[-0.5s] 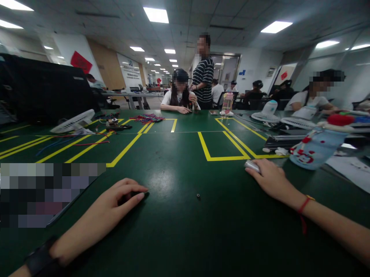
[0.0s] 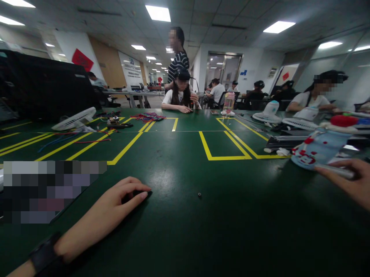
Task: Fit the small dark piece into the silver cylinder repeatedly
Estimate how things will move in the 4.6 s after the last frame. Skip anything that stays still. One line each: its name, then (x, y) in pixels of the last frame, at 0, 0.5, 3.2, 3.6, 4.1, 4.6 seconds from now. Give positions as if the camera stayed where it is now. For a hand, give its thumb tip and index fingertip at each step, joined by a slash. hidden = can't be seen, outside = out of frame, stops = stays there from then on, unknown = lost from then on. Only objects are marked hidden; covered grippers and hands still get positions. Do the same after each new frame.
silver metal cylinder: hidden hidden (321, 181) (206, 191) (203, 189) (209, 191)
small dark ring-shaped piece: (199, 195) (199, 195) hidden hidden (204, 185) (200, 196)
left hand: (147, 194)/(153, 189) (148, 195)/(153, 189) (148, 195)/(152, 193) (144, 193)/(149, 191) (203, 184)/(207, 183) (200, 196)/(201, 197)

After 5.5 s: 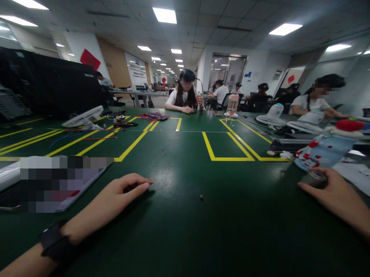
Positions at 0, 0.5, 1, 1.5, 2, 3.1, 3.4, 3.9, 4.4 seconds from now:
silver metal cylinder: (313, 181) (308, 180) (308, 180) (308, 180) hidden (205, 190) (208, 190) (246, 182) hidden
small dark ring-shaped piece: (201, 198) (245, 186) (279, 176) (311, 168) hidden hidden (197, 196) (194, 198) (194, 198)
left hand: (149, 185)/(153, 183) (151, 188)/(156, 188) (156, 188)/(158, 189) (154, 188)/(157, 189) (155, 189)/(157, 190) (208, 179)/(211, 183) (195, 193)/(197, 194) (166, 179)/(169, 171) (151, 180)/(154, 176)
right hand: (300, 180)/(314, 169) (204, 199)/(200, 194) (316, 169)/(324, 171) (313, 170)/(317, 171) (296, 173)/(308, 161) (205, 202)/(206, 168) (210, 203)/(205, 185) (243, 189)/(245, 174) (284, 182)/(301, 165)

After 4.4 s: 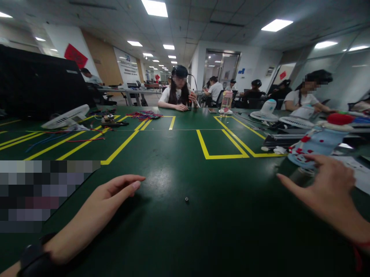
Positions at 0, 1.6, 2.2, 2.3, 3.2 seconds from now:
silver metal cylinder: hidden (299, 177) (287, 172) (232, 193) (199, 202)
small dark ring-shaped piece: (187, 200) hidden hidden hidden (200, 198)
left hand: (140, 184)/(144, 179) (144, 187)/(147, 184) (147, 185)/(150, 185) (149, 188)/(152, 186) (190, 186)/(193, 186)
right hand: (279, 177)/(295, 160) (310, 172)/(313, 170) (288, 178)/(293, 167) (243, 203)/(240, 183) (201, 218)/(198, 194)

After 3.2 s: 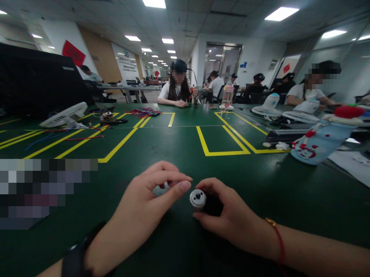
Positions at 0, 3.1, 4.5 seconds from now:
silver metal cylinder: (198, 201) hidden (204, 190)
small dark ring-shaped piece: (198, 196) hidden (191, 195)
left hand: (187, 185)/(190, 185) (149, 191)/(153, 189) (189, 192)/(191, 194)

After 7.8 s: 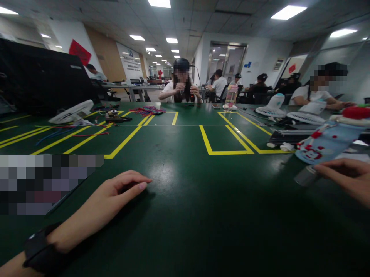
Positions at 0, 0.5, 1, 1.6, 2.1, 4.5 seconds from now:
silver metal cylinder: (306, 175) (306, 175) (218, 188) (200, 187) (210, 186) hidden
left hand: (147, 185)/(152, 183) (147, 185)/(152, 183) (152, 187)/(155, 185) (201, 178)/(204, 180) (193, 195)/(198, 188) (147, 184)/(152, 183)

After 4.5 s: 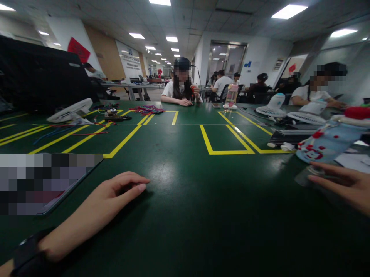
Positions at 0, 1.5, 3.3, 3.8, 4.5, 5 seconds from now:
silver metal cylinder: hidden (203, 188) (309, 177) (309, 177) (224, 187) (204, 186)
small dark ring-shaped piece: hidden (191, 184) hidden hidden hidden (205, 180)
left hand: (147, 184)/(152, 183) (192, 182)/(194, 183) (143, 180)/(147, 181) (142, 181)/(146, 184) (144, 185)/(147, 187) (187, 184)/(192, 178)

